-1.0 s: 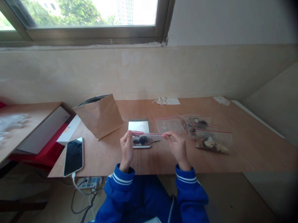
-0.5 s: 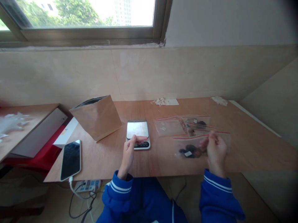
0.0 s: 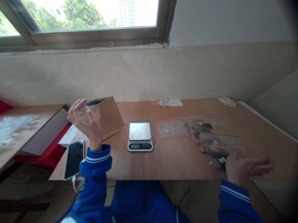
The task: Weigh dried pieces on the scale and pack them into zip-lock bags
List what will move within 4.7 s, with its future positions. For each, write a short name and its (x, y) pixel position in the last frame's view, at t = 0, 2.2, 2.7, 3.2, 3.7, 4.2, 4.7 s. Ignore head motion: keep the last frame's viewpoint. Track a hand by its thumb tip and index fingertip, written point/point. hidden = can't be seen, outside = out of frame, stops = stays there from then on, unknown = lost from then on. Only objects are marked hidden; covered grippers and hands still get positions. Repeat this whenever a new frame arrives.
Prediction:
filled zip-lock bag: (223, 157) (215, 141) stops
brown kraft paper pouch: (105, 117) (106, 137) (108, 137) (107, 136) (106, 135) (100, 130) (102, 129)
left hand: (86, 107)/(86, 101) (113, 142)/(111, 140) (118, 143)/(116, 141) (115, 141)/(113, 139) (113, 135)/(112, 136) (93, 134)/(93, 134) (94, 134)/(94, 134)
right hand: (228, 149)/(257, 151) (101, 145)/(98, 145) unknown

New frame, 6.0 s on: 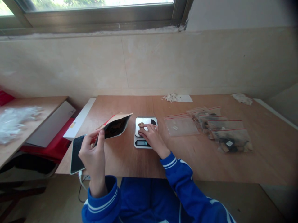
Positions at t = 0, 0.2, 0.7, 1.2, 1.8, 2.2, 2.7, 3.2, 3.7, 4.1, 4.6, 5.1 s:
brown kraft paper pouch: (114, 126) (114, 126) (116, 128) (118, 129) (121, 130) (121, 129) (106, 125) (105, 126) (108, 127) (108, 127) (108, 127) (99, 128)
left hand: (102, 131)/(102, 131) (103, 133)/(102, 135) (112, 141)/(111, 143) (111, 142)/(110, 143) (110, 141)/(108, 143) (110, 137)/(108, 138) (91, 131)/(89, 134) (89, 132)/(88, 136) (94, 132)/(92, 136) (95, 133)/(92, 136) (93, 133)/(91, 136) (83, 137)/(82, 140)
right hand: (141, 132)/(140, 131) (140, 135)/(137, 130) (120, 137)/(117, 136) unknown

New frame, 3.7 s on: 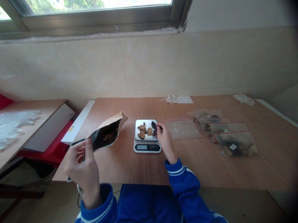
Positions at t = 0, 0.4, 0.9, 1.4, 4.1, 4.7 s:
brown kraft paper pouch: (106, 132) (106, 132) (106, 133) (96, 133) (115, 135) (112, 136)
left hand: (90, 139)/(89, 142) (91, 139)/(89, 142) (90, 139)/(88, 142) (79, 144)/(78, 147) (108, 151)/(106, 150) (99, 145)/(98, 144)
right hand: (158, 127)/(155, 125) (160, 125)/(160, 123) (149, 122)/(148, 123) (152, 121)/(150, 121) (116, 144)/(108, 143) (154, 136)/(153, 137)

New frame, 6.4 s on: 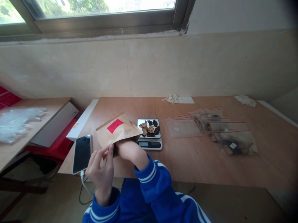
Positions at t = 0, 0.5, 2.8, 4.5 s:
brown kraft paper pouch: (118, 131) (119, 132) (123, 133) (106, 111)
left hand: (112, 146)/(111, 146) (115, 147)/(114, 147) (122, 149)/(122, 150) (119, 130)/(116, 127)

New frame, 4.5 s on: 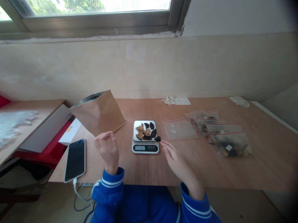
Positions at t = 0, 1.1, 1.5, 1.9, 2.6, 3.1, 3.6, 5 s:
dark dried piece: (158, 139) (145, 135) stops
thin dark dried piece: hidden (117, 142) (148, 153) (165, 167) (166, 164) (155, 142) (152, 138) (149, 140)
left hand: (114, 134)/(111, 131) (118, 148)/(116, 146) (140, 157)/(143, 153) (162, 175)/(168, 170) (155, 165)/(159, 164) (152, 164)/(157, 163) stops
right hand: (164, 146)/(157, 142) (151, 141)/(144, 137) (157, 156)/(150, 148) (165, 163)/(159, 165) (163, 163)/(163, 161) (153, 140)/(156, 142) (150, 136)/(155, 136) (179, 137)/(178, 139)

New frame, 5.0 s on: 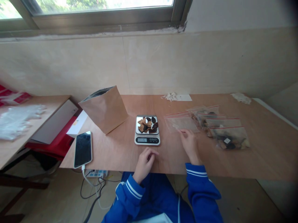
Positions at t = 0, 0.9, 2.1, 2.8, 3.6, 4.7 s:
empty zip-lock bag: (181, 125) (158, 145) (127, 142) (129, 139) (133, 144) (127, 135)
left hand: (153, 154)/(158, 156) (162, 155)/(159, 159) (132, 144)/(134, 154) (136, 146)/(137, 153) (128, 144)/(129, 155) (123, 132)/(126, 142)
right hand: (180, 130)/(179, 132) (175, 146)/(174, 143) (135, 145)/(135, 146) (135, 148)/(137, 149) (145, 136)/(148, 140) (155, 130)/(154, 128)

